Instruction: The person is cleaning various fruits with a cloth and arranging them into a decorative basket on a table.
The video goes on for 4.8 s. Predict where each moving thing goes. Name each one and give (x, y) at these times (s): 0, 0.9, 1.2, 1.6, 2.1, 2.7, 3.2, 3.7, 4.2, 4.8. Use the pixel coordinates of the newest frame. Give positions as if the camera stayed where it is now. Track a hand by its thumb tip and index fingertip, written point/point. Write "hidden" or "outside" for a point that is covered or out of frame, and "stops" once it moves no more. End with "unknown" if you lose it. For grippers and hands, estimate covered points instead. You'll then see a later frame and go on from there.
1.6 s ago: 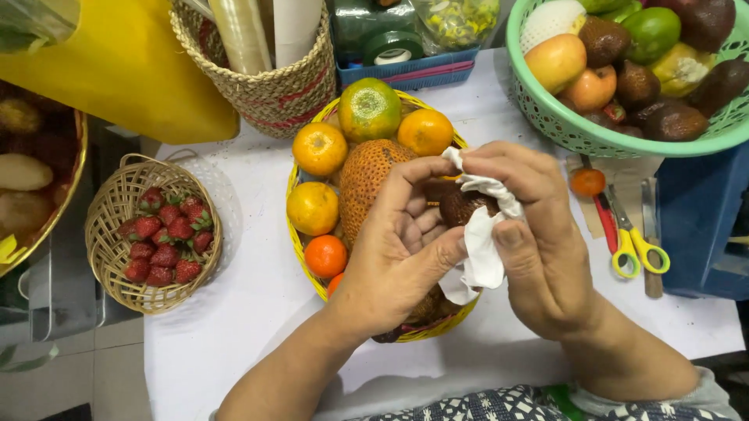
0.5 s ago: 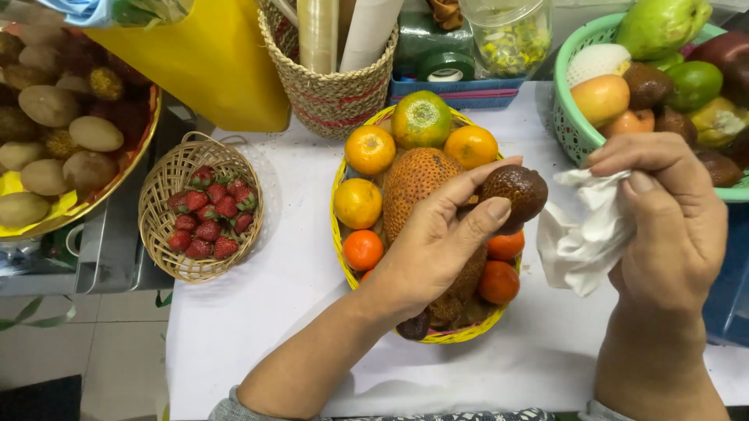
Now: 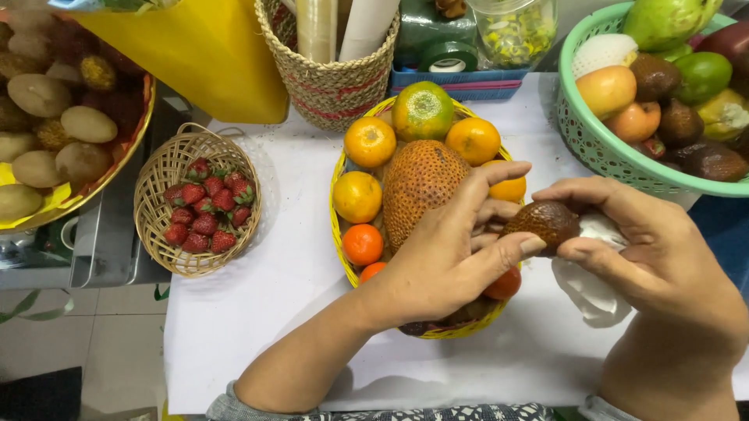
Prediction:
brown snake fruit: (543, 226) (488, 315) (479, 318) (472, 316) (476, 320) (481, 313) (478, 315) (475, 317) (473, 318) (481, 314)
crumpled white tissue: (592, 278) hidden hidden hidden hidden (533, 318) (513, 325) hidden hidden (639, 288)
left hand: (530, 243)/(522, 167) (474, 276)/(485, 229) (470, 274)/(481, 227) (471, 271)/(481, 228) (468, 273)/(477, 232) (414, 345)/(409, 304) (424, 335)/(419, 301) (430, 333)/(425, 303) (430, 318)/(429, 307) (442, 350)/(417, 304)
right hand: (567, 244)/(550, 195) (500, 335)/(496, 293) (517, 317)/(473, 294) (514, 324)/(476, 304) (506, 326)/(473, 299) (517, 340)/(510, 291) (490, 340)/(484, 293) (487, 339)/(479, 300) (494, 328)/(475, 303) (610, 264)/(621, 231)

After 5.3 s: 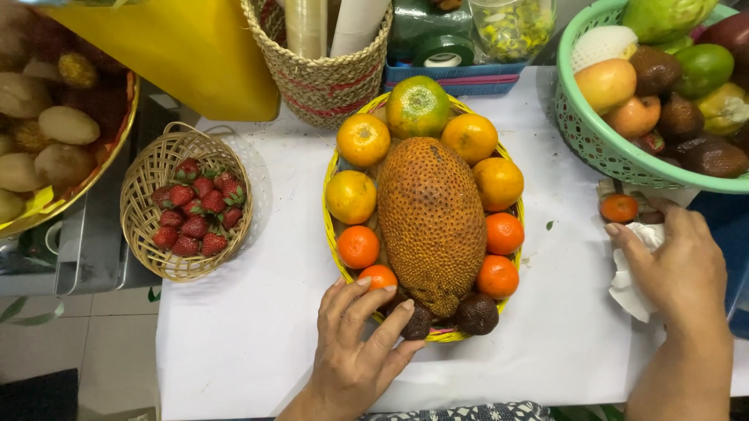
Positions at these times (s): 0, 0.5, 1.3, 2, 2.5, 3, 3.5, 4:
crumpled white tissue: (633, 272) (624, 270) (604, 354) (581, 313) (567, 270) (568, 280) (568, 281) (584, 298)
small orange tangerine: (619, 208) (613, 209) (575, 299) (576, 253) (580, 195) (564, 207) (562, 213) (594, 233)
left hand: (423, 339)/(408, 305) (419, 336)/(403, 305) (431, 347)/(421, 309) (429, 339)/(425, 307) (431, 337)/(426, 308) (428, 350)/(421, 299) (428, 352)/(418, 297) (427, 359)/(414, 300)
right hand: (615, 231)/(654, 205) (607, 222)/(631, 206) (593, 310)/(570, 264) (556, 287)/(562, 236) (585, 214)/(585, 186) (572, 220)/(566, 188) (571, 225)/(554, 195) (597, 244)/(572, 205)

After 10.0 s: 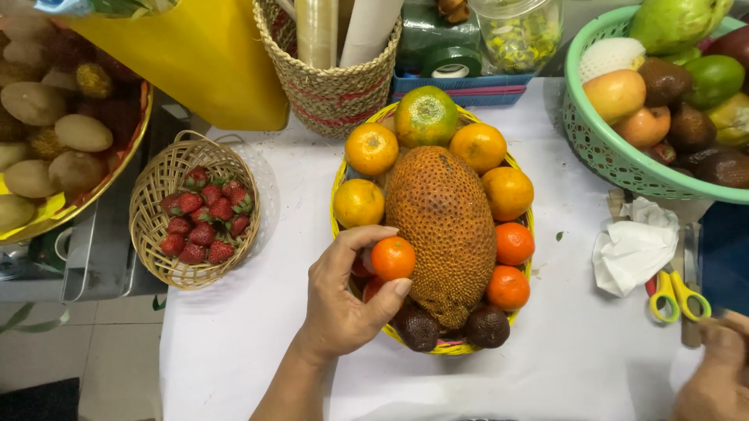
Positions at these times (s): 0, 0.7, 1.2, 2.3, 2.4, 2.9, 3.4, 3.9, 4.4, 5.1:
small orange tangerine: (392, 257) (430, 289) (445, 302) (452, 310) (453, 306) (450, 302) (457, 305) (464, 314) stops
left hand: (403, 279)/(386, 233) (439, 311)/(433, 264) (448, 313)/(453, 278) (453, 317)/(462, 287) (455, 320)/(468, 293) (457, 319)/(468, 308) (465, 320)/(466, 312) (467, 323)/(467, 313) (462, 318)/(469, 306) (460, 325)/(459, 302)
right hand: (723, 323)/(717, 306) (537, 276)/(537, 258) (482, 297)/(486, 282) (488, 301)/(494, 285) (484, 301)/(489, 285) (477, 303)/(486, 279) (471, 311)/(470, 245) (476, 324)/(474, 233) (488, 304)/(483, 233) (489, 307)/(468, 305)

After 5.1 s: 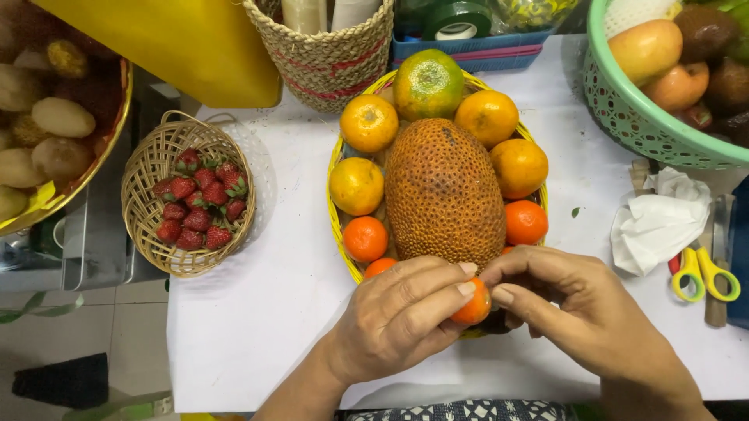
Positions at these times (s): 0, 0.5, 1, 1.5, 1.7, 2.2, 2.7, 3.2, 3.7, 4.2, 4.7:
small orange tangerine: (470, 301) (466, 296) (464, 292) (466, 303) (464, 308) (464, 311) (470, 317) (463, 307) stops
left hand: (468, 313)/(467, 291) (478, 302)/(474, 292) (470, 301)/(472, 283) (481, 317)/(471, 281) stops
right hand: (500, 292)/(477, 290) (496, 290)/(492, 287) (500, 306)/(490, 289) (483, 313)/(491, 296) (487, 317)/(490, 297) (491, 310)/(490, 294) (498, 298)/(494, 301) (499, 302)/(488, 293) (487, 314)/(490, 294) (507, 327)/(524, 298) (483, 319)/(489, 297)

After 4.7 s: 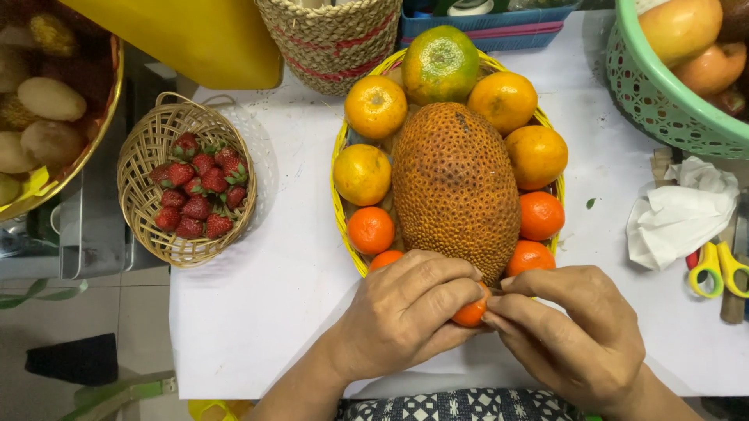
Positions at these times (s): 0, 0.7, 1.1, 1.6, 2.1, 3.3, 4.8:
small orange tangerine: (470, 306) (480, 332) (480, 347) (471, 345) (474, 352) (476, 361) (473, 328)
left hand: (486, 321)/(478, 288) (489, 333)/(488, 309) (488, 346)/(492, 322) (493, 350)/(504, 347) (494, 373)/(481, 336) (491, 409)/(485, 341) (492, 380)/(482, 309)
right hand: (491, 318)/(498, 295) (500, 312)/(511, 317) (500, 322)/(512, 318) (500, 325)/(512, 308) (518, 295)/(507, 298) (500, 326)/(506, 330) (506, 344)/(497, 299)

